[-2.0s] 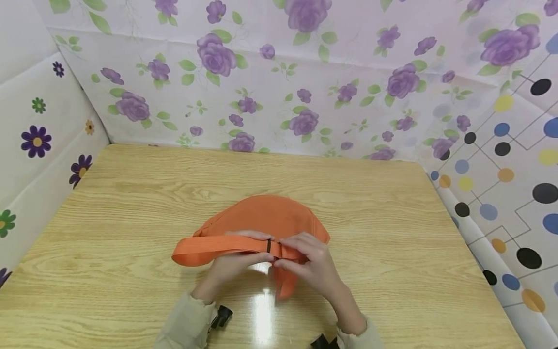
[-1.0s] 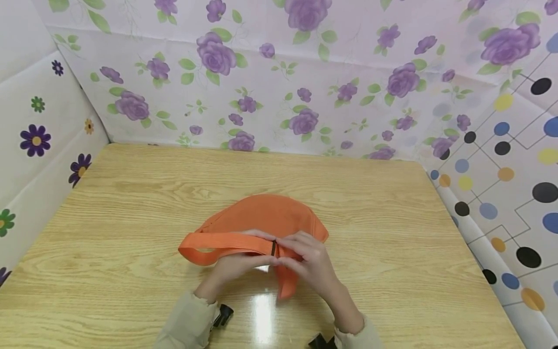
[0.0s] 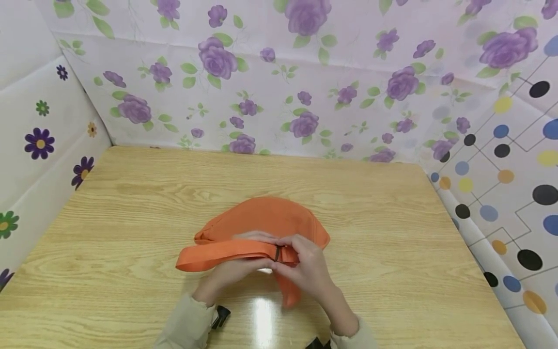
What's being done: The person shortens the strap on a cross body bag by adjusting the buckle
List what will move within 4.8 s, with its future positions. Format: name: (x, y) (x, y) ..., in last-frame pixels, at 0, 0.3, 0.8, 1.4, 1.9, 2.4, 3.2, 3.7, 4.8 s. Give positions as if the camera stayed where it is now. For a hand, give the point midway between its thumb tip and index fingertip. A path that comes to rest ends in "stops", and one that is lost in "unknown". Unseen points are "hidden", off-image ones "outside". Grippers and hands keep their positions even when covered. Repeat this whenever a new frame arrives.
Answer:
left hand: (277, 251) (272, 253) (271, 250) (265, 253) (249, 258) (236, 260) (230, 254) (228, 253) (220, 252)
right hand: (269, 251) (267, 250) (268, 252) (270, 253) (272, 247) (272, 247) (275, 249) (281, 249) (284, 250)

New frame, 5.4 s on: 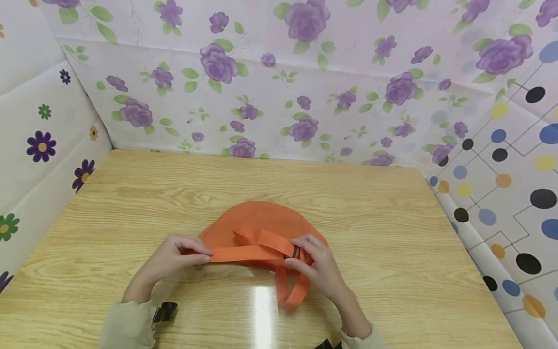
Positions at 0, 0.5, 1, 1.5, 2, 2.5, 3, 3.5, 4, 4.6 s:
left hand: (210, 255) (202, 255) (194, 255) (187, 257) (178, 259) (176, 264) (185, 268) (202, 261) (226, 259) (252, 263)

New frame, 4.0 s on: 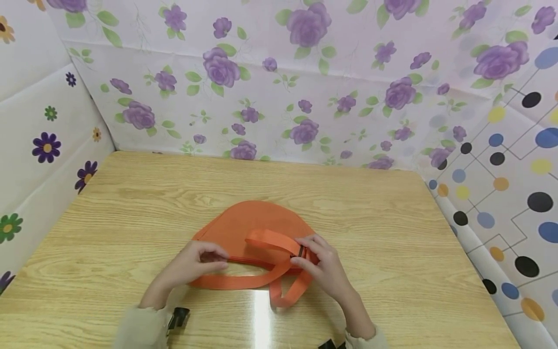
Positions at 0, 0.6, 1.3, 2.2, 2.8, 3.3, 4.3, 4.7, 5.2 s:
left hand: (227, 259) (253, 264) (276, 261) (285, 265) (276, 261) (271, 261) (257, 260) (251, 259) (239, 258)

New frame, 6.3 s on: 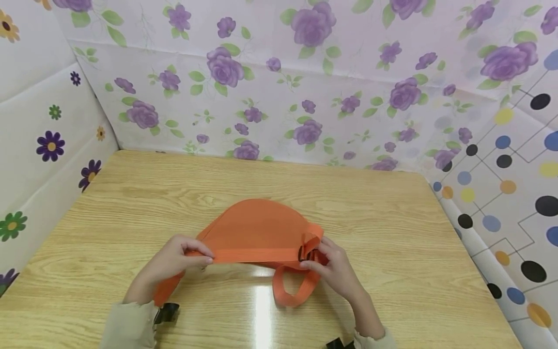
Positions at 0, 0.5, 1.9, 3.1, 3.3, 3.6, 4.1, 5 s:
left hand: (212, 257) (205, 256) (190, 258) (220, 250) (231, 249) (247, 249) (282, 252) (303, 256)

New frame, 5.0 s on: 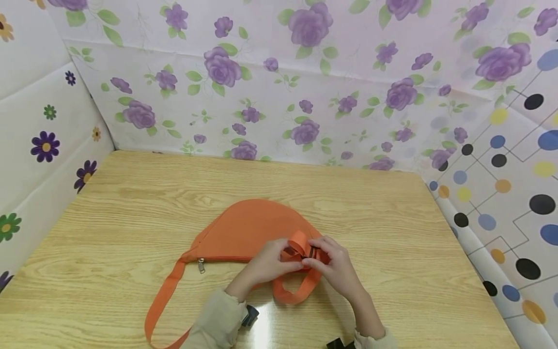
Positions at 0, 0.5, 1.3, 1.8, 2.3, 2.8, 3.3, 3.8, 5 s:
left hand: (301, 256) (302, 259) (286, 251) (282, 251) (271, 248) (260, 246) (255, 246) (247, 246) (215, 250)
right hand: (301, 252) (300, 251) (303, 254) (304, 255) (304, 255) (305, 253) (305, 253) (306, 254) (319, 255)

